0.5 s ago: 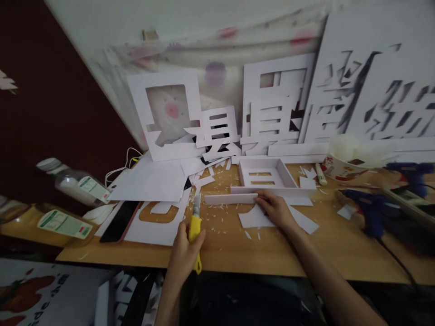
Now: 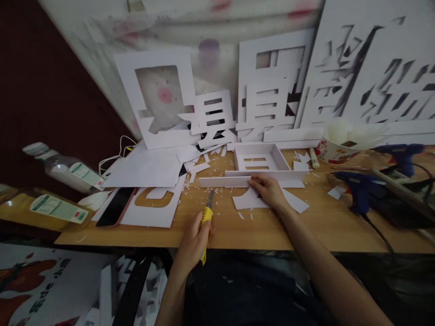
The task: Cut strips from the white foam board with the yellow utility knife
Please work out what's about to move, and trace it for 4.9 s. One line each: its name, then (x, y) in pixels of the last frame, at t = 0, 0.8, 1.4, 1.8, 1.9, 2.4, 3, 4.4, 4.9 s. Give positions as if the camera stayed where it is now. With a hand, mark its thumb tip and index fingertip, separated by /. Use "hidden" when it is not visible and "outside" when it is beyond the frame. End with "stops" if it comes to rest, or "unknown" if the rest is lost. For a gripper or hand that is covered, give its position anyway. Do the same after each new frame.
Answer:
yellow utility knife: (207, 218) (216, 214) (218, 212) (219, 211) (219, 209) (221, 207) (222, 205) (222, 202) (198, 189)
left hand: (209, 219)/(211, 220) (215, 218)/(220, 215) (217, 216)/(222, 213) (217, 215)/(223, 211) (219, 213)/(222, 210) (227, 208)/(223, 207) (229, 209)/(223, 206) (223, 207)/(223, 201) (199, 181)/(206, 186)

